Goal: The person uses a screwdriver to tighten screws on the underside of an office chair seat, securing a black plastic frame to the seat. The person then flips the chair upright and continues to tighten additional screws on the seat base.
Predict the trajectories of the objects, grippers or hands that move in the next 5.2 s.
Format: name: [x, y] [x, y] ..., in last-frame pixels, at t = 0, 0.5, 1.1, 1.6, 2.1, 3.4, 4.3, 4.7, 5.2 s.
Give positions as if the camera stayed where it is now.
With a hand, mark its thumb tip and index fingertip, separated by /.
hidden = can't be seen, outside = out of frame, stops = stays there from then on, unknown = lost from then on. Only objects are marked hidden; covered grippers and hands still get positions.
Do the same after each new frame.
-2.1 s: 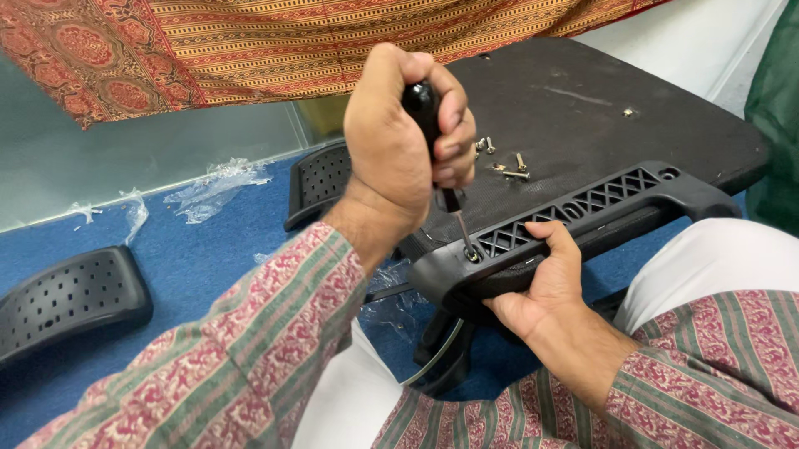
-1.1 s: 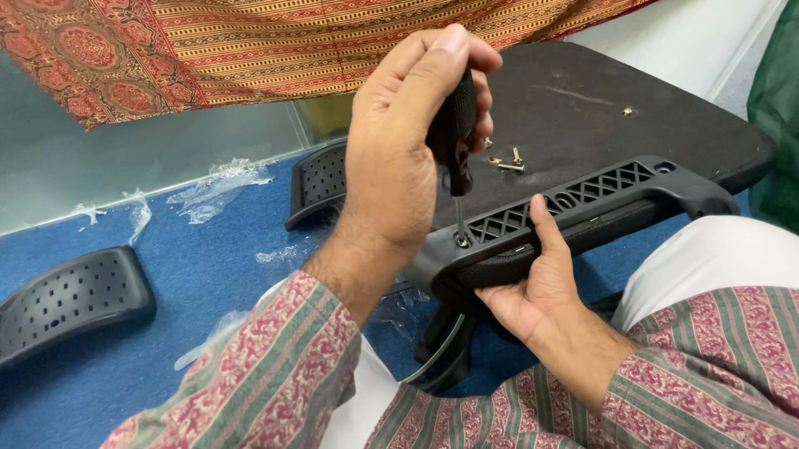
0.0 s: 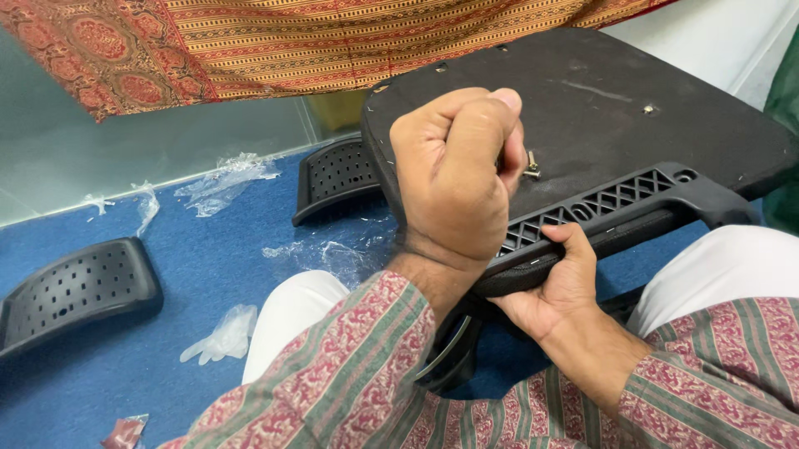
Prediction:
black-handled screwdriver: hidden [439, 125] [441, 169] [437, 165] [440, 168] hidden [435, 161] [454, 170] [452, 159]
left hand: [498, 95]/[507, 171] [471, 53]/[500, 83] [437, 73]/[476, 4] [421, 0]/[432, 105] [426, 71]/[476, 80] [465, 70]/[493, 124] [411, 59]/[471, 48] [426, 49]/[446, 96] [420, 22]/[466, 44]
right hand: [546, 225]/[492, 221] [539, 218]/[490, 208] [541, 216]/[501, 216] [551, 202]/[500, 218] [551, 204]/[507, 214] [543, 216]/[507, 218] [543, 211]/[506, 218] [545, 210]/[508, 220] [548, 209]/[508, 212]

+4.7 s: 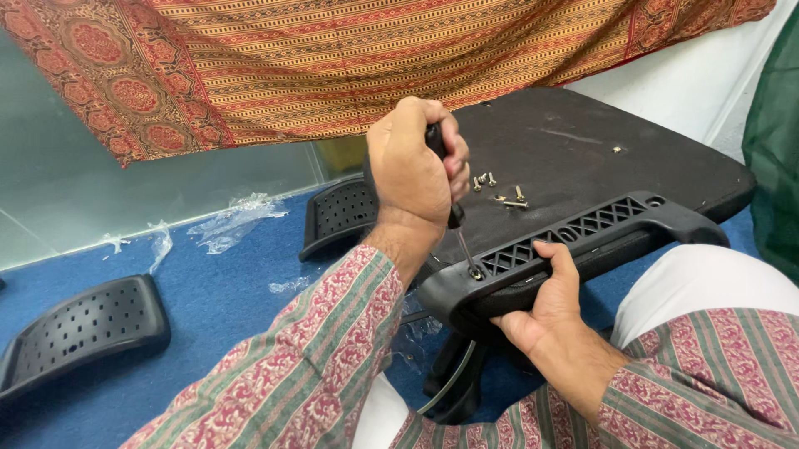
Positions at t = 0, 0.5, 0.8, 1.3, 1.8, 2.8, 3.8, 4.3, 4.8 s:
black-handled screwdriver: [452, 206] [450, 197] [446, 201] [442, 205] [460, 215] [457, 219] [443, 212] [458, 224] [448, 198]
left hand: [426, 106]/[444, 144] [421, 90]/[460, 104] [432, 146]/[441, 127] [429, 200]/[411, 169] [489, 193]/[424, 176] [477, 189]/[417, 184] [448, 214]/[432, 180] [474, 180]/[411, 179] [470, 161]/[423, 118]
right hand: [537, 241]/[505, 250] [540, 240]/[504, 243] [539, 237]/[504, 241] [536, 240]/[502, 245] [536, 240]/[503, 244] [536, 239]/[501, 244] [542, 247]/[510, 256] [520, 247]/[498, 248] [524, 242]/[499, 245]

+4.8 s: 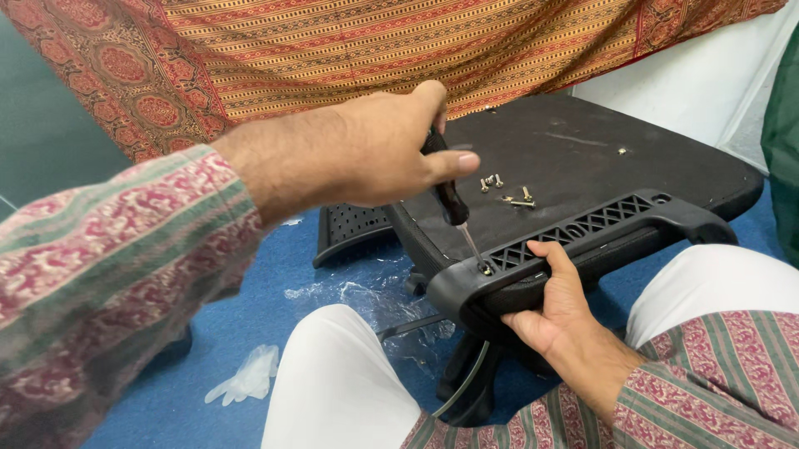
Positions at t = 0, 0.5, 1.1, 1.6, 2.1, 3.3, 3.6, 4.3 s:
black-handled screwdriver: [449, 197] [454, 219] [437, 213] [452, 215] [447, 208] [441, 218] [440, 210] [435, 221]
left hand: [468, 160]/[424, 123] [456, 205]/[416, 183] [430, 180]/[387, 151] [454, 205]/[424, 177] [458, 175]/[412, 151] [439, 188]/[408, 162] [437, 177]/[410, 179] [427, 208]/[405, 182]

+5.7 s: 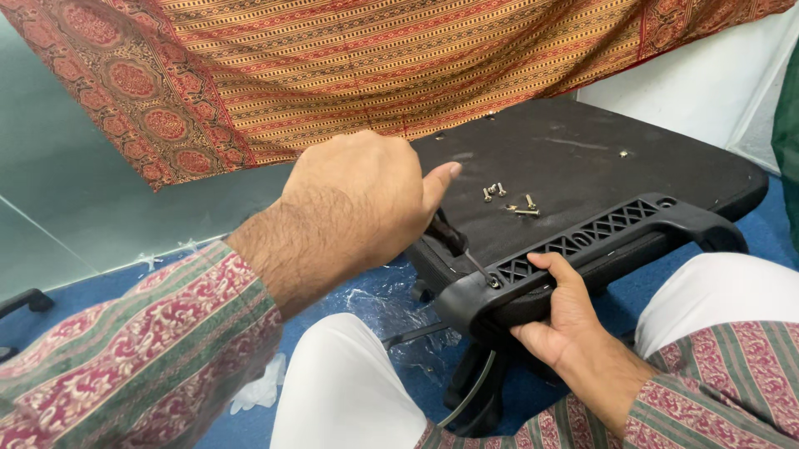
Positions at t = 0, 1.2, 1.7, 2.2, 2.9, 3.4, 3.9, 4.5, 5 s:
black-handled screwdriver: [443, 232] [455, 215] [451, 228] [453, 222] [454, 224] [446, 229] [454, 225] [454, 223] [442, 215]
left hand: [450, 177]/[379, 206] [445, 168]/[402, 166] [458, 186]/[407, 194] [438, 194]/[420, 171] [466, 186]/[420, 183] [445, 208]/[423, 181] [464, 169]/[406, 186] [466, 180]/[412, 174] [411, 177]/[378, 161]

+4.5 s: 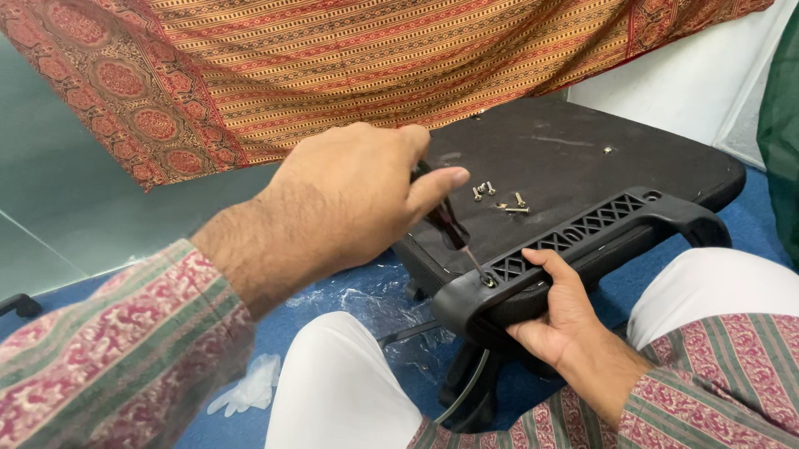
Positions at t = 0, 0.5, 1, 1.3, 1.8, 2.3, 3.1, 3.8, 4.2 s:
black-handled screwdriver: [446, 223] [434, 215] [438, 227] [433, 220] [444, 222] [429, 228] [441, 229] [431, 233] [430, 226]
left hand: [457, 180]/[404, 175] [403, 178]/[370, 161] [444, 181]/[368, 210] [422, 165]/[375, 180] [437, 193]/[410, 180] [416, 174]/[359, 198] [445, 183]/[373, 215] [418, 197]/[381, 198] [406, 180]/[384, 180]

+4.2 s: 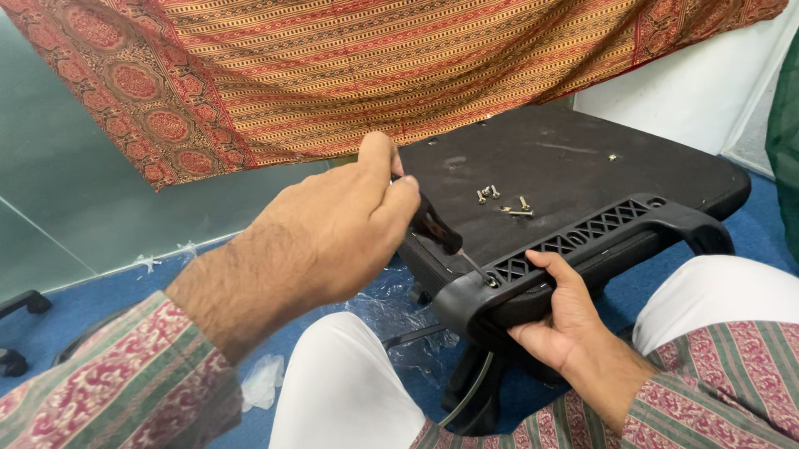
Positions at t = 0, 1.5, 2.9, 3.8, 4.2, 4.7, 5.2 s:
black-handled screwdriver: [434, 228] [437, 231] [421, 242] [440, 246] [452, 240] [438, 236] [432, 218]
left hand: [411, 183]/[389, 183] [417, 189]/[362, 204] [411, 206]/[347, 235] [439, 216]/[370, 224] [434, 202]/[403, 188] [442, 190]/[373, 212] [423, 167]/[382, 175]

